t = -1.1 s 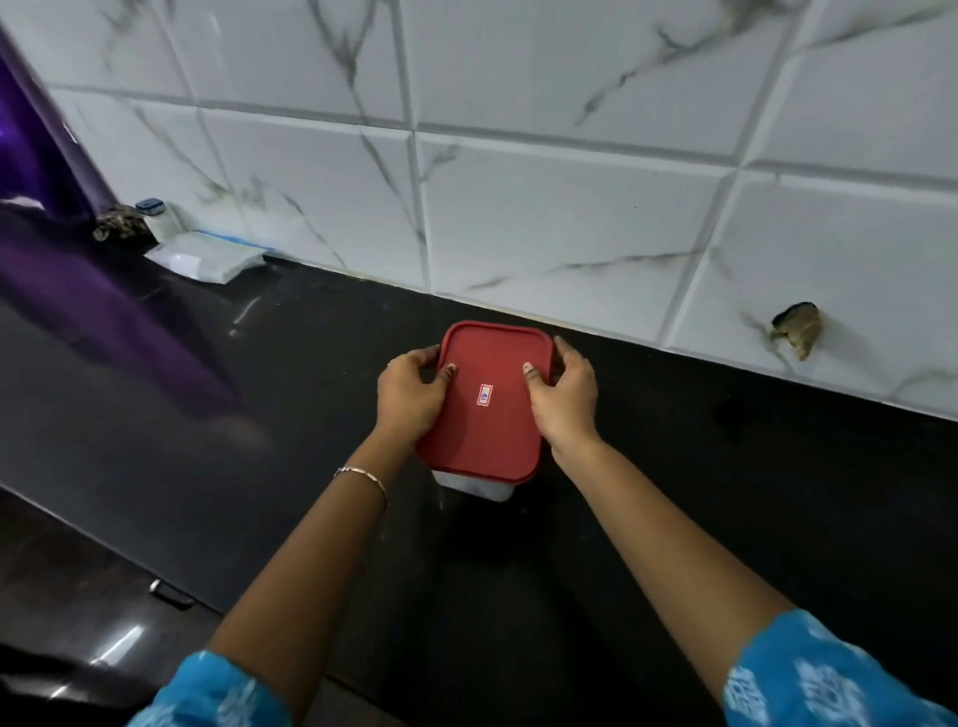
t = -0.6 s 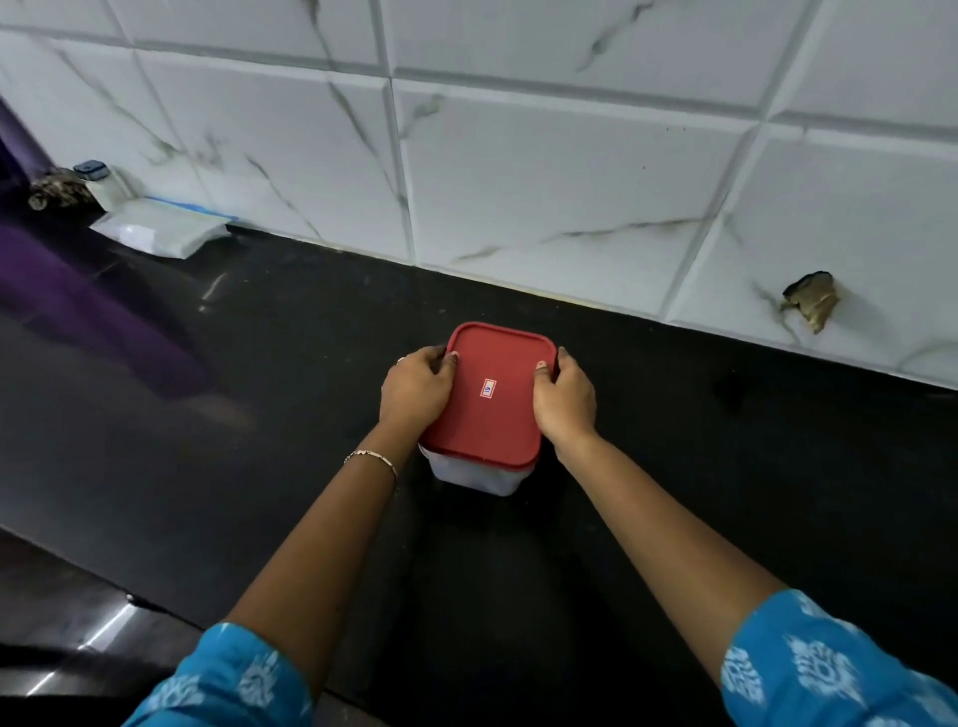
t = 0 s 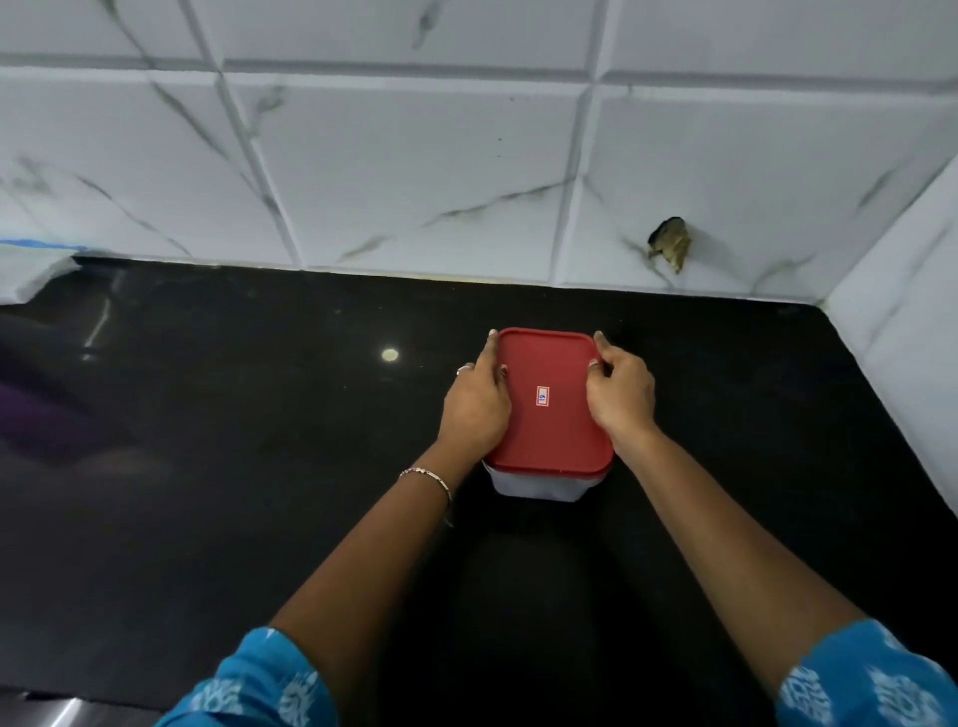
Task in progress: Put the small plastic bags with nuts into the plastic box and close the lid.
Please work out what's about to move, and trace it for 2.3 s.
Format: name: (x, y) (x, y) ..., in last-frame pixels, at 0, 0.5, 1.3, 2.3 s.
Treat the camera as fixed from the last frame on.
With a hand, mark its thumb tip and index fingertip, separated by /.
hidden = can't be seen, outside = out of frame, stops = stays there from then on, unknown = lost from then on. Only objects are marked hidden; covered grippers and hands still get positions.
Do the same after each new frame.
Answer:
left hand: (502, 362)/(491, 323) (513, 370)/(507, 328) (547, 325)/(536, 336) (551, 487)/(552, 432)
right hand: (600, 359)/(605, 328) (603, 356)/(614, 325) (577, 317)/(576, 342) (583, 483)/(585, 429)

